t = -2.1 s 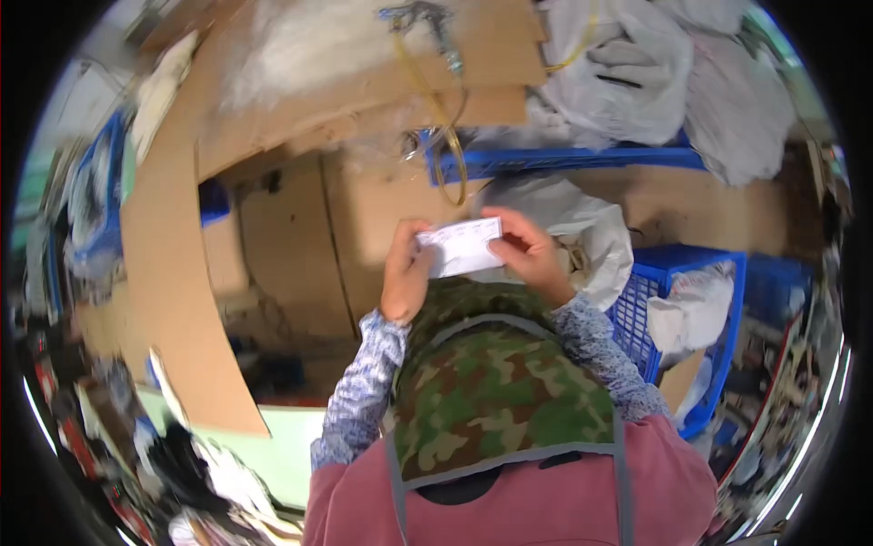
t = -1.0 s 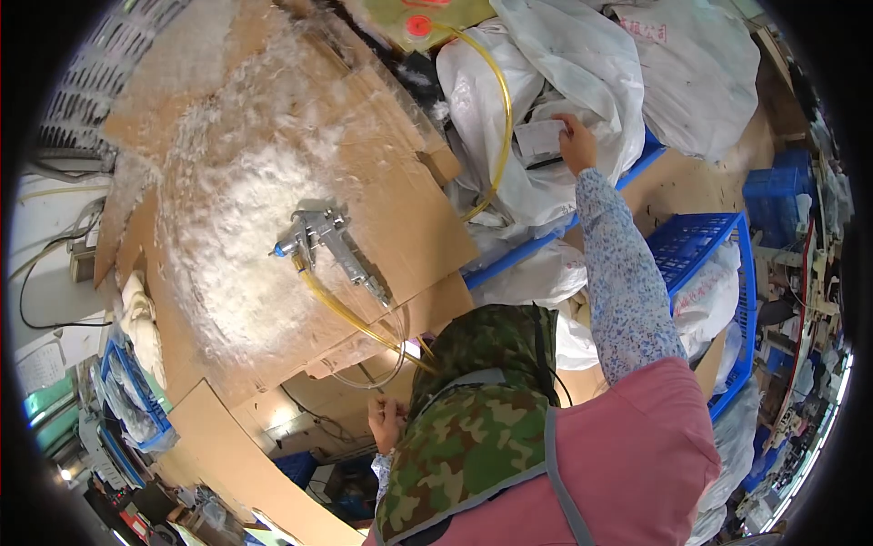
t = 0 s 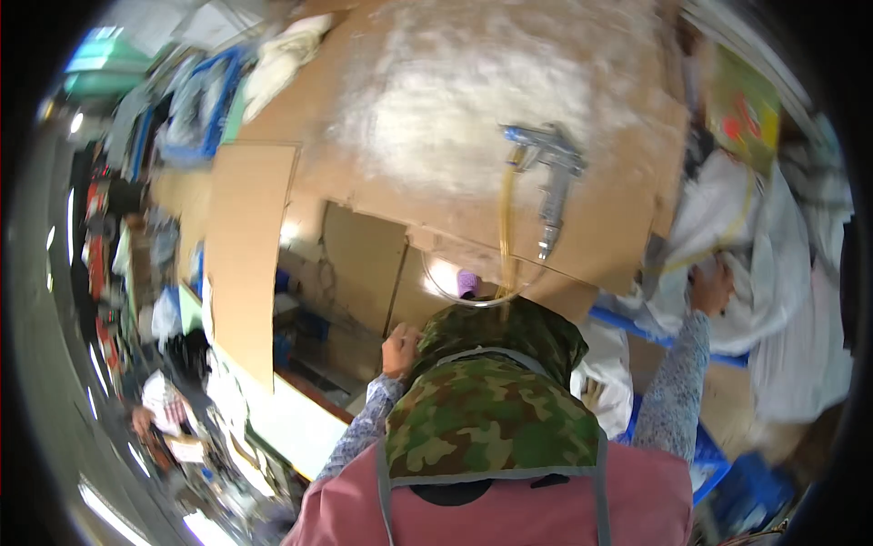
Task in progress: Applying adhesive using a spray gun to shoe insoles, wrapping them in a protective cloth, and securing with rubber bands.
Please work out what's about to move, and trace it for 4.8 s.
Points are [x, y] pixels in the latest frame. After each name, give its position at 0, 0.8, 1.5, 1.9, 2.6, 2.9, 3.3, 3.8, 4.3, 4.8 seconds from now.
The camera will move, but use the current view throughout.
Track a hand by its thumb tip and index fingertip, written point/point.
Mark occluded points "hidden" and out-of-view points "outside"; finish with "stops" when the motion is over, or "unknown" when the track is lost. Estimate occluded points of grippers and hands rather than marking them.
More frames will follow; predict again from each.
metal spray gun with hoses: [555, 153] [555, 153] [555, 153] [555, 153] [555, 153] [555, 153] [555, 153] [582, 171] [616, 197] [571, 335]
white shoe insole: hidden [269, 75] [269, 75] [266, 78] [221, 99] [246, 130] [361, 157] [436, 145] [405, 130] [423, 92]
left hand: [415, 330]/[415, 328] [353, 275]/[353, 274] [315, 125]/[314, 123] [292, 75]/[285, 65] [202, 93]/[208, 98] [214, 100]/[226, 108] [328, 144]/[335, 134] [374, 151]/[378, 128] [360, 139]/[382, 114] [402, 107]/[428, 74]
right hand: [699, 270]/[720, 259] [629, 314]/[647, 309] [438, 147]/[447, 126] [402, 185]/[407, 177] [291, 147]/[297, 102] [282, 152]/[294, 135] [402, 168]/[421, 156] [580, 202]/[606, 194] [573, 238]/[596, 224] [529, 339]/[554, 319]

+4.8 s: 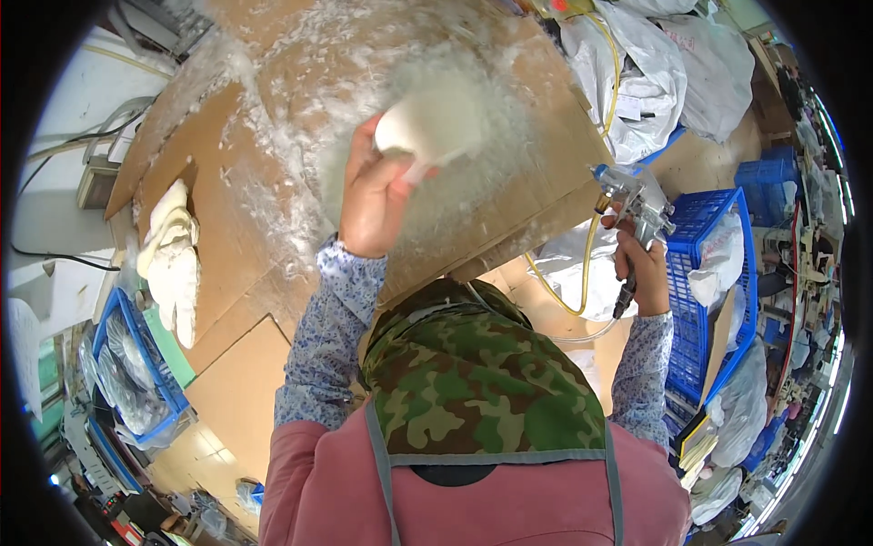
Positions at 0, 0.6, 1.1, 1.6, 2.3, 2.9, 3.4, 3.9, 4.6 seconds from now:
metal spray gun with hoses: [641, 205] [446, 241] [426, 250] [440, 236] [504, 180] [531, 147] [506, 181] [535, 151] [428, 228]
white shoe insole: [434, 123] [410, 175] stops
left hand: [402, 160]/[392, 118] [372, 234]/[358, 220] [375, 232]/[362, 222] [377, 232]/[363, 223] [370, 233]/[358, 224] [368, 235]/[355, 226] [367, 234]/[354, 226] [366, 233]/[354, 224] [367, 229]/[355, 219]
right hand: [623, 236]/[616, 212] [467, 278]/[462, 263] [445, 279]/[444, 259] [458, 269]/[459, 250] [510, 217]/[513, 202] [530, 182]/[536, 167] [511, 215]/[514, 199] [530, 185]/[535, 172] [448, 259]/[445, 236]

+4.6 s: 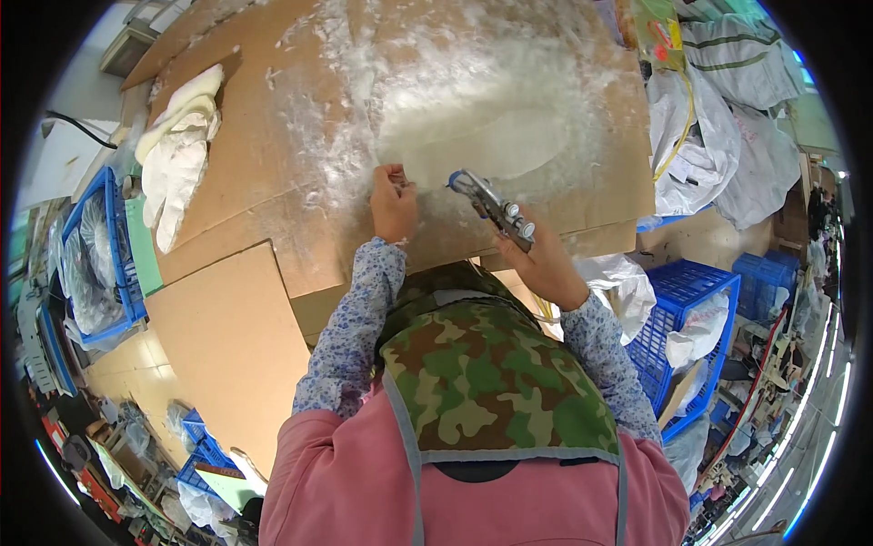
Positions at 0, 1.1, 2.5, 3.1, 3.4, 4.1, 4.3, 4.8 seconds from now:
metal spray gun with hoses: [492, 207] [603, 151] [592, 155] [585, 151] [581, 151] [557, 153] [552, 157] [560, 146]
right hand: [498, 245]/[500, 221] [591, 183]/[587, 180] [580, 189]/[584, 196] [574, 186]/[573, 180] [572, 188]/[572, 181] [552, 190]/[556, 195] [547, 193]/[551, 197] [553, 180]/[561, 191]

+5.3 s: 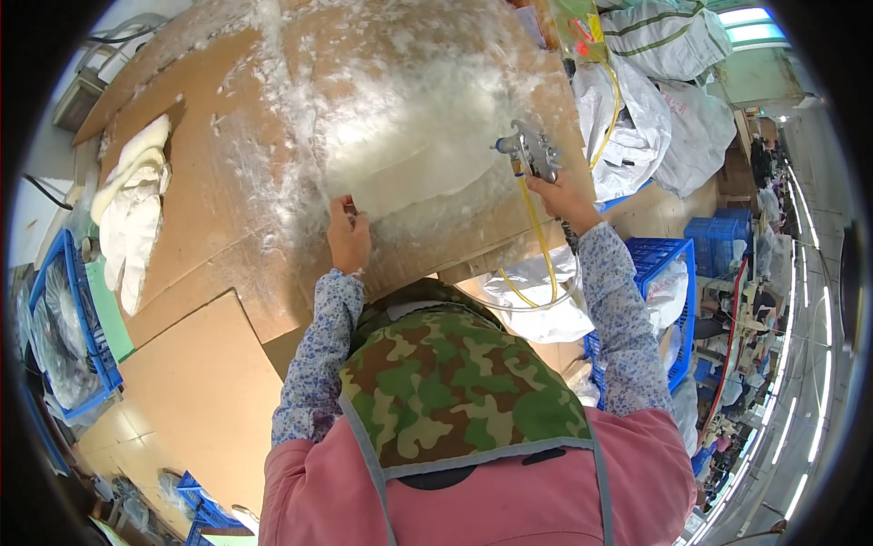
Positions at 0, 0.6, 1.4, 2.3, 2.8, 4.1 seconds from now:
metal spray gun with hoses: [533, 150] [439, 205] [508, 176] [566, 165] [535, 156] hidden
white shoe insole: [420, 175] [426, 164] [416, 176] [396, 156] [192, 320] [281, 508]
left hand: [360, 213]/[352, 200] [362, 213]/[356, 200] [361, 214]/[354, 203] [318, 188]/[315, 153] [161, 365]/[158, 347] [309, 535]/[304, 535]
right hand: [526, 179]/[533, 187] [448, 240]/[446, 224] [503, 207]/[505, 195] [556, 188]/[543, 180] [534, 174]/[519, 167] [438, 161]/[438, 164]

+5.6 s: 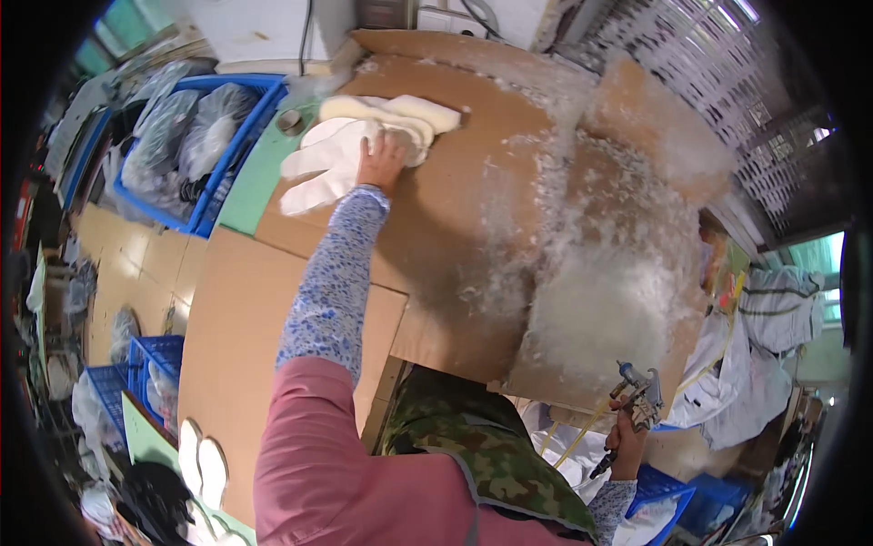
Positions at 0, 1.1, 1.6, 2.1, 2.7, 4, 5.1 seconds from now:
metal spray gun with hoses: [640, 394] [686, 418] [679, 406] [665, 404] [683, 375] [708, 398] [708, 398]
white insole with frayed edge: [341, 150] [711, 298] [583, 319] [597, 323] [632, 350] [631, 397] [625, 369]
left hand: [394, 161]/[400, 145] [712, 254]/[719, 243] [507, 297]/[508, 287] [548, 297]/[547, 281] [642, 316]/[643, 296] [617, 365]/[612, 359] [612, 347]/[602, 344]
right hand: [625, 411]/[625, 398] [651, 424]/[654, 410] [649, 419]/[650, 405] [635, 422]/[638, 407] [666, 381]/[657, 378] [643, 370]/[657, 365] [646, 320]/[642, 322]

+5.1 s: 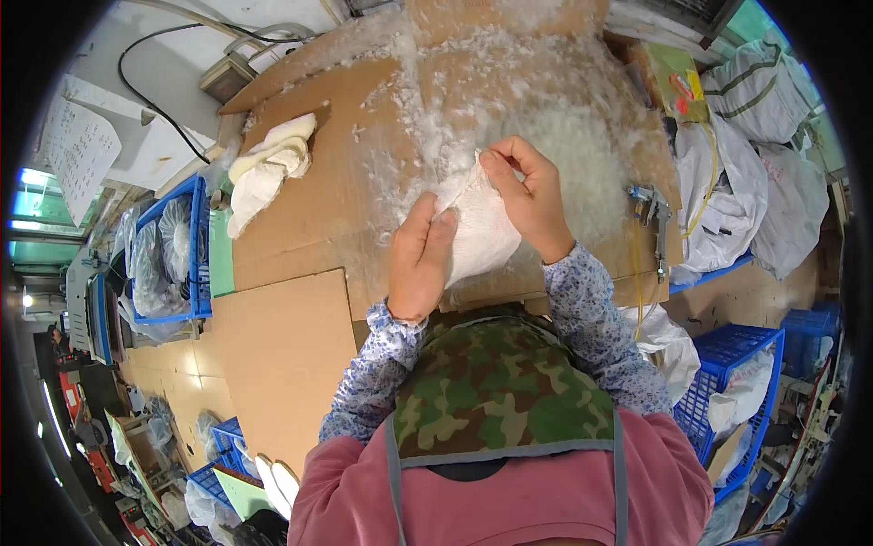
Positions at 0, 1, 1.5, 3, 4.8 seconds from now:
white insole with frayed edge: [477, 225] [454, 236] [439, 244] [380, 353] outside
left hand: [449, 212]/[450, 215] [436, 218]/[416, 192] [433, 236]/[416, 197] [343, 341]/[325, 311] outside
right hand: [484, 165]/[486, 169] [497, 178]/[503, 167] [460, 235]/[455, 219] [370, 315]/[350, 310] outside

